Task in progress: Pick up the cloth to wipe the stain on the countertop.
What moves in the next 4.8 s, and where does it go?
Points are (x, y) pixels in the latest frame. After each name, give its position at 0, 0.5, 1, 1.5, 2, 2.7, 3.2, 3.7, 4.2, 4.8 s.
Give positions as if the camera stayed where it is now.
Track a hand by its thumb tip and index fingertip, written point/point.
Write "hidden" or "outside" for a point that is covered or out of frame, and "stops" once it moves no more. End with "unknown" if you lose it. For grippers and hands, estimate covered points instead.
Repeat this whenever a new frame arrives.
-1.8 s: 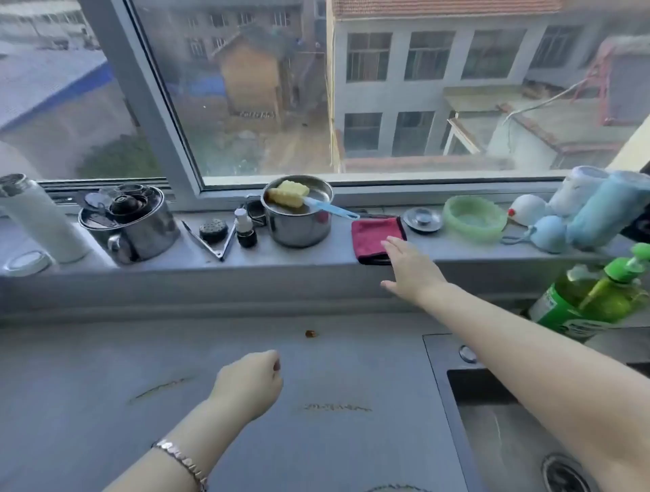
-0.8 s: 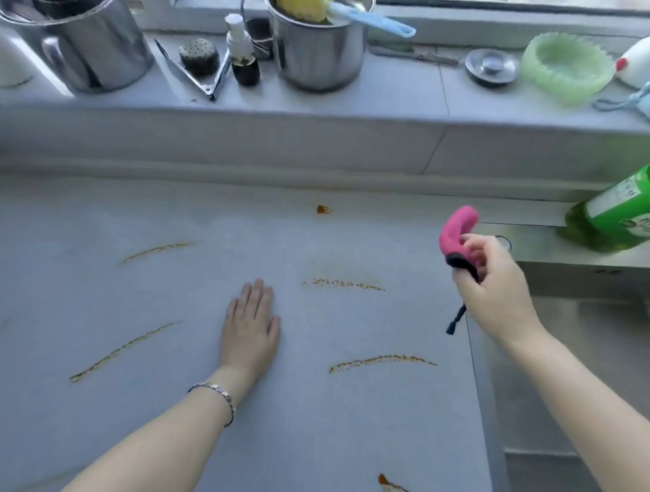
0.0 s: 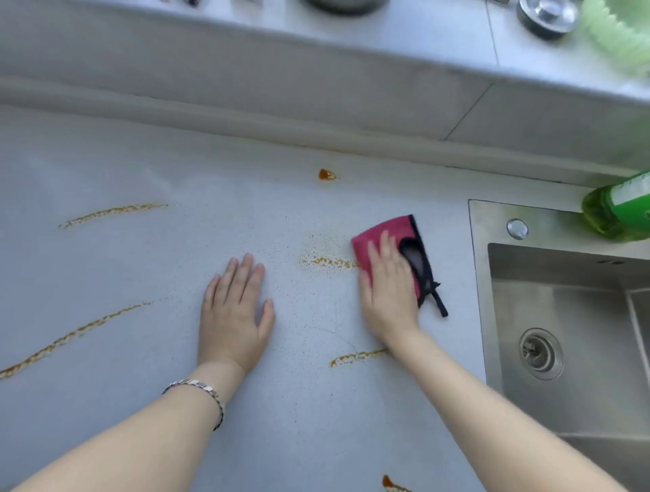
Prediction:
pink and gray cloth with black trim: (394, 256) (386, 221) (358, 235) (333, 178) (260, 170) (350, 192) (423, 187) (440, 201) (439, 291) (383, 321)
left hand: (266, 297)/(256, 268) (267, 296)/(258, 266) (267, 296)/(258, 263) (267, 298)/(258, 265) (266, 298)/(258, 266) (266, 296)/(257, 262) (264, 296)/(255, 265) (265, 296)/(256, 264) (266, 353)/(254, 316) (269, 364)/(256, 326)
right hand: (362, 271)/(369, 243) (364, 227)/(358, 210) (346, 234)/(336, 220) (318, 181)/(307, 167) (243, 172)/(229, 168) (345, 197)/(327, 193) (414, 191)/(401, 179) (435, 199)/(426, 185) (430, 289)/(416, 275) (367, 321)/(358, 311)

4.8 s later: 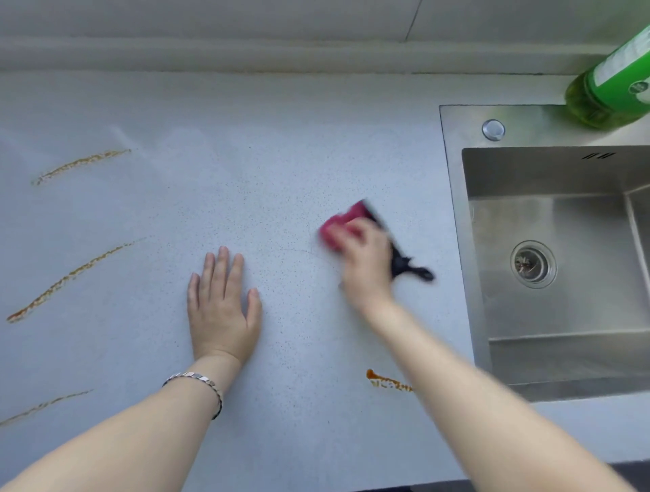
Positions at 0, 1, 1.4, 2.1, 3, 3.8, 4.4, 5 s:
pink and gray cloth with black trim: (355, 235) (356, 358) (281, 376) (277, 303) (383, 353) (319, 274) (418, 278) (351, 316)
left hand: (251, 286)/(236, 256) (325, 277)/(326, 274) (292, 366)/(313, 349) (248, 344)/(288, 286) (347, 426)/(369, 409) (238, 345)/(218, 293) (236, 338)/(216, 300) (238, 340)/(217, 301)
right hand: (340, 238)/(333, 232) (359, 371)/(343, 337) (318, 420)/(290, 315) (278, 338)/(275, 319) (380, 355)/(375, 339) (293, 284)/(307, 250) (397, 284)/(411, 256) (353, 336)/(343, 302)

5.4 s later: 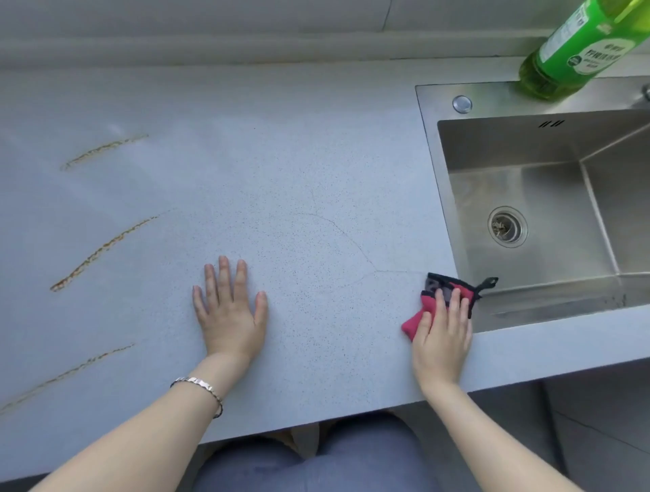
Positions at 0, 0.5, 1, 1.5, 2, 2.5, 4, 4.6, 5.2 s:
pink and gray cloth with black trim: (440, 304) (221, 294) (174, 292) (167, 317) (89, 351) (23, 385) (44, 237) (32, 312) (30, 339)
left hand: (261, 293)/(239, 262) outside outside outside outside outside outside outside (32, 339)/(42, 325)
right hand: (425, 313)/(434, 291) (226, 317)/(219, 291) (167, 310)/(179, 276) (147, 341)/(162, 305) (81, 371)/(91, 347) (36, 410)/(17, 385) (56, 259)/(33, 243) (52, 329)/(20, 289) (26, 332)/(21, 336)

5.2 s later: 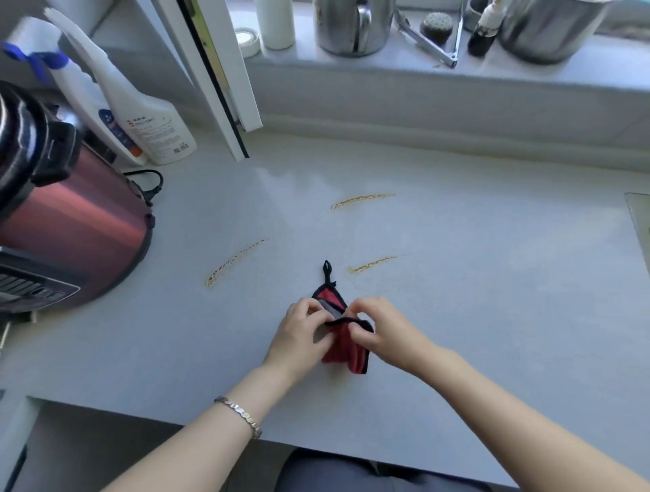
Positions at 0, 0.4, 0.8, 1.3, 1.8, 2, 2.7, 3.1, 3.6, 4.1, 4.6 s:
pink and gray cloth with black trim: (341, 331) (433, 305) (421, 318) (408, 334) (407, 306) (405, 309) (392, 260) (357, 318) (416, 269) (400, 182) (380, 195)
left hand: (338, 331)/(334, 322) (363, 309)/(334, 313) (375, 275)/(367, 275) (324, 328)/(324, 318) (300, 269)/(284, 251) (300, 269)/(284, 252) (299, 269)/(285, 253) (299, 269)/(284, 252) (320, 259)/(310, 243) (323, 255)/(313, 237) (324, 255)/(314, 233)
right hand: (351, 325)/(349, 327) (477, 271)/(482, 280) (472, 283)/(472, 280) (417, 329)/(452, 308) (381, 286)/(429, 273) (379, 293)/(424, 288) (388, 247)/(370, 241) (347, 317)/(334, 314) (401, 266)/(405, 251) (386, 189)/(386, 168) (372, 212)/(360, 194)

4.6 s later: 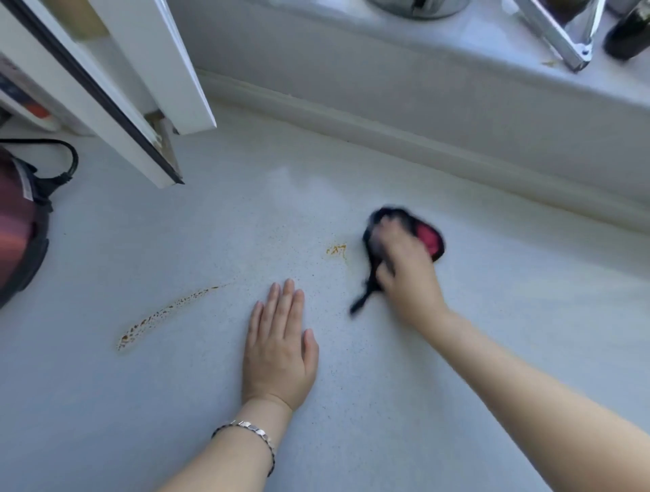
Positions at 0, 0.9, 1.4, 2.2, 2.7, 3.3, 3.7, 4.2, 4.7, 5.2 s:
pink and gray cloth with black trim: (402, 243) (427, 214) (469, 256) (242, 293) (237, 241) (157, 343) (139, 346) (198, 341) (131, 430) (420, 449)
left hand: (304, 326)/(296, 287) (304, 326)/(296, 286) (308, 329)/(298, 292) (70, 332)/(78, 300) (72, 329)/(78, 295) (70, 329)/(78, 295) (68, 331)/(80, 296) (70, 331)/(82, 296) (68, 336)/(83, 300) (192, 361)/(217, 330)
right hand: (385, 267)/(372, 234) (401, 224)/(400, 196) (442, 262)/(450, 228) (236, 314)/(237, 275) (224, 249)/(222, 223) (132, 359)/(131, 342) (112, 370)/(106, 365) (182, 347)/(177, 342) (95, 440)/(105, 430) (423, 452)/(417, 400)

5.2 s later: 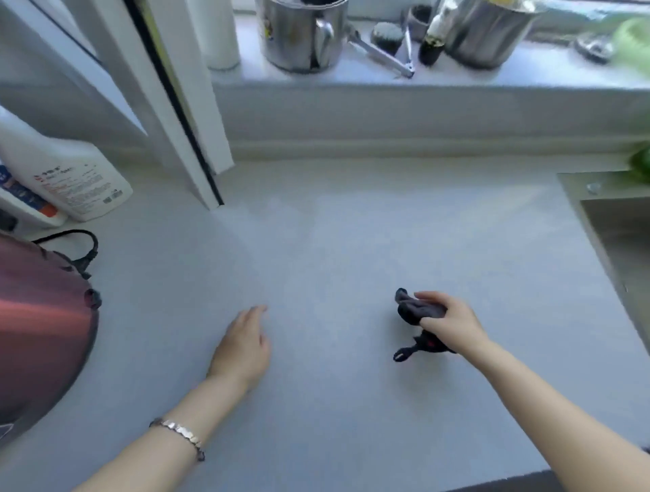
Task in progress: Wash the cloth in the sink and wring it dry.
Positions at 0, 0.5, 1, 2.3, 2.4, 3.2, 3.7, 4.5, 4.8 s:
pink and gray cloth with black trim: (425, 321) outside outside outside outside outside outside outside outside
left hand: (258, 332)/(263, 311) outside outside outside outside outside outside outside outside
right hand: (426, 320)/(411, 295) outside outside outside outside outside outside outside outside

